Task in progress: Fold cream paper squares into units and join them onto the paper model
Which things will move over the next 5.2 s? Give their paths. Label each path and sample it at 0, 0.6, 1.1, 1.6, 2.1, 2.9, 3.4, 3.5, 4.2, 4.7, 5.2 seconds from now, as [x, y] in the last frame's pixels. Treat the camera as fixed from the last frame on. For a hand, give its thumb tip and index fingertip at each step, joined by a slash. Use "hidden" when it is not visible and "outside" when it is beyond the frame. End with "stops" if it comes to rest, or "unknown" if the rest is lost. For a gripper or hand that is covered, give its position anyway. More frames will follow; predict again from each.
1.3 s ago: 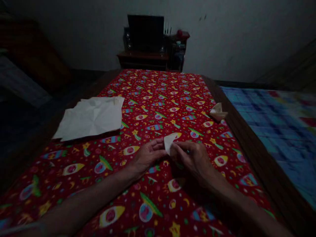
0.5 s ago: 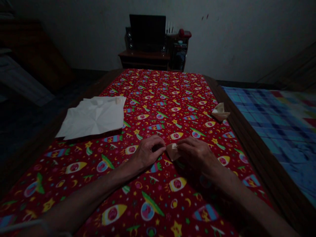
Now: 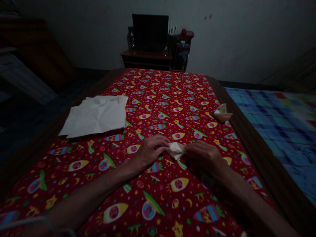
left hand: [168, 148]/[170, 148] [164, 147]/[166, 148] [166, 148]/[168, 151] [165, 145]/[167, 148] [166, 145]/[167, 147] [168, 151]/[171, 151] [169, 151]/[172, 153] [169, 151]/[172, 152] [168, 151]/[172, 154] [168, 145]/[167, 135] [174, 147]/[174, 145]
right hand: [189, 156]/[182, 154] [191, 154]/[190, 156] [184, 158]/[177, 152] [184, 155]/[179, 152] [184, 155]/[177, 150] [185, 158]/[179, 153] [183, 154]/[181, 153] [184, 154]/[181, 154] [176, 154]/[181, 162] [183, 145]/[183, 151] [178, 144]/[175, 152]

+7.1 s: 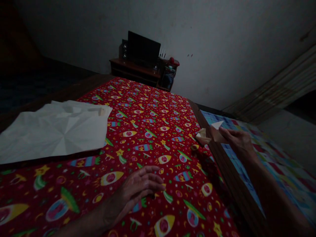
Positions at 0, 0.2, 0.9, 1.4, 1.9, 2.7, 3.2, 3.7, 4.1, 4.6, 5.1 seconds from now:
small folded cream paper unit: [217, 132] [215, 129] [207, 131] [205, 132] [205, 131] [205, 130] [202, 133] [200, 135] [204, 136] stops
cream paper sheet: [72, 130] [72, 130] [72, 130] [72, 130] [72, 130] [72, 130] [72, 130] [72, 130] [72, 130] [72, 130] [77, 125]
left hand: [152, 181]/[159, 170] [153, 181]/[159, 172] [153, 182]/[160, 174] [154, 182]/[160, 174] [187, 146]/[193, 146] [201, 139]/[204, 141] [197, 134]/[199, 135] [191, 133]/[195, 133] [149, 140]/[156, 143] [97, 154]/[101, 135] [82, 144]/[90, 136]
right hand: [218, 128]/[215, 134] [213, 124]/[219, 133] [212, 129]/[213, 131] [210, 128]/[211, 128] [207, 126]/[210, 130] [209, 129]/[210, 131] [207, 133]/[208, 134] [205, 134]/[206, 134] [214, 127]/[213, 134] [170, 171]/[173, 178] [171, 172]/[174, 179]

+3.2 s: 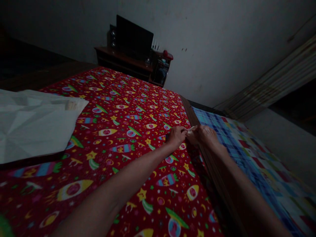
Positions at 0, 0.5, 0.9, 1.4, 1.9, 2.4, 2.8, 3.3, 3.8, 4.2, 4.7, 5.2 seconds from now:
cream paper sheet: [35, 125] [35, 125] [35, 125] [35, 125] [32, 121] [62, 147] [64, 152] [63, 152] [59, 152] [74, 150] [132, 162] [135, 161]
creased cream paper sheet: hidden hidden hidden hidden hidden hidden hidden hidden hidden [72, 192] [53, 150] outside
left hand: [186, 132]/[189, 133] [179, 131]/[184, 131] [127, 141]/[137, 143] [58, 159]/[67, 134] [33, 146]/[51, 136] [69, 176]/[89, 167] [74, 195]/[88, 171] [91, 186]/[100, 167] [85, 184]/[91, 181] [79, 198]/[76, 185] [39, 165]/[63, 154] outside
right hand: [197, 131]/[198, 132] [195, 132]/[196, 132] [204, 125]/[203, 132] [153, 175]/[157, 183] [154, 176]/[157, 183] [153, 177]/[157, 183] [152, 177]/[156, 182] [153, 177]/[157, 183] [127, 186]/[122, 174] [119, 170]/[113, 168] [156, 194]/[152, 193] [155, 194]/[151, 190]

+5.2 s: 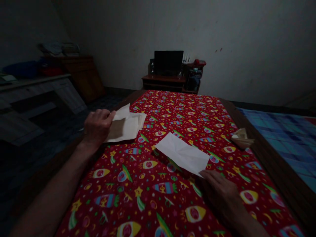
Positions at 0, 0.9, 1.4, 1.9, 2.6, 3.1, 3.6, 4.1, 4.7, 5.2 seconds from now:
cream paper sheet: [183, 153] [180, 158] [181, 175] [180, 168] [178, 163] [177, 160] [177, 160] [177, 157] [179, 161] [183, 161]
left hand: [112, 119]/[114, 114] [171, 178]/[179, 168] [164, 184]/[174, 184] [163, 180]/[166, 184] [164, 162]/[158, 166] [184, 185]/[190, 170] [182, 184]/[190, 170] [183, 188]/[189, 172] [173, 188]/[183, 175] [179, 176]/[181, 160]
right hand: [203, 179]/[199, 178] [199, 193]/[191, 184] [204, 193]/[194, 186] [201, 185]/[195, 185] [192, 163]/[195, 168] [192, 163]/[195, 170] [192, 163]/[196, 170] [189, 171]/[186, 159] [191, 199]/[188, 172] [179, 203]/[176, 175]

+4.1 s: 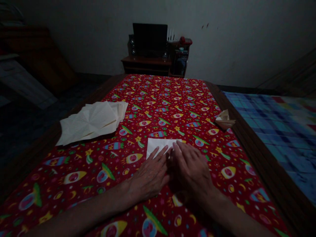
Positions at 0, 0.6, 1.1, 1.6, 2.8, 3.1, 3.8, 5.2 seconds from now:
cream paper sheet: [162, 147] [165, 151] [169, 150] [165, 152] [176, 141] [167, 155] [164, 149] [164, 143]
left hand: [170, 176]/[176, 160] [161, 178]/[170, 164] [167, 165]/[168, 149] [152, 168]/[155, 147] [164, 168]/[170, 146] [159, 161]/[167, 152] [155, 161]/[159, 159] [170, 166]/[174, 150]
right hand: [175, 160]/[172, 147] [178, 184]/[175, 160] [167, 191]/[163, 165] [176, 176]/[173, 161] [186, 147]/[181, 146] [180, 156]/[176, 164] [179, 160]/[175, 160] [176, 146]/[179, 153]

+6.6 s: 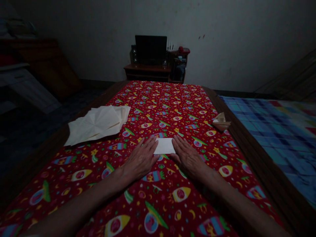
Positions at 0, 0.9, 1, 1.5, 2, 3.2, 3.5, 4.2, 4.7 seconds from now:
cream paper sheet: [164, 146] [164, 147] [164, 148] [169, 158] [169, 155] stops
left hand: [159, 156]/[159, 143] [156, 154]/[161, 141] [156, 154]/[161, 140] [158, 168]/[165, 162] [161, 168]/[159, 172] [161, 160]/[157, 162] stops
right hand: [172, 153]/[172, 140] [171, 151]/[172, 152] [170, 151]/[172, 153] [178, 176]/[173, 173] [177, 171]/[175, 173] [176, 174]/[171, 169] [176, 174]/[170, 169] [177, 183]/[170, 170] [177, 181]/[171, 169]

